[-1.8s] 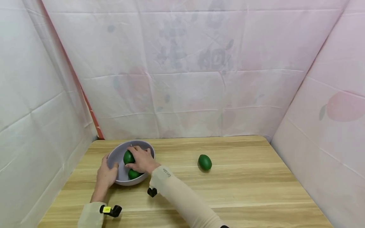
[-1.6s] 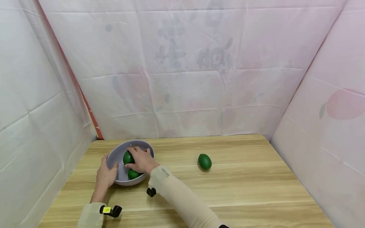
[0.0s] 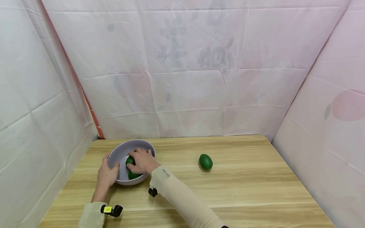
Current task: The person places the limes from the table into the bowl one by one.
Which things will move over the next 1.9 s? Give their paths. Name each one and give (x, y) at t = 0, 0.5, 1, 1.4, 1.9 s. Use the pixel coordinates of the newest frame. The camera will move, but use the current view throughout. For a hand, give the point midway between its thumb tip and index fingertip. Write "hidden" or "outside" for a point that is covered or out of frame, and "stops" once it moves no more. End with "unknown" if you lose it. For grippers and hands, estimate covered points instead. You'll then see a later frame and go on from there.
right hand: (130, 161) (130, 156) (137, 148) (150, 143) (168, 143)

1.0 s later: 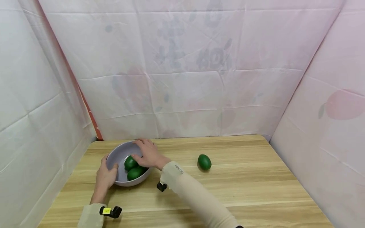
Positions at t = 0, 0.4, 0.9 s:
right hand: (136, 150) (149, 144) (167, 144)

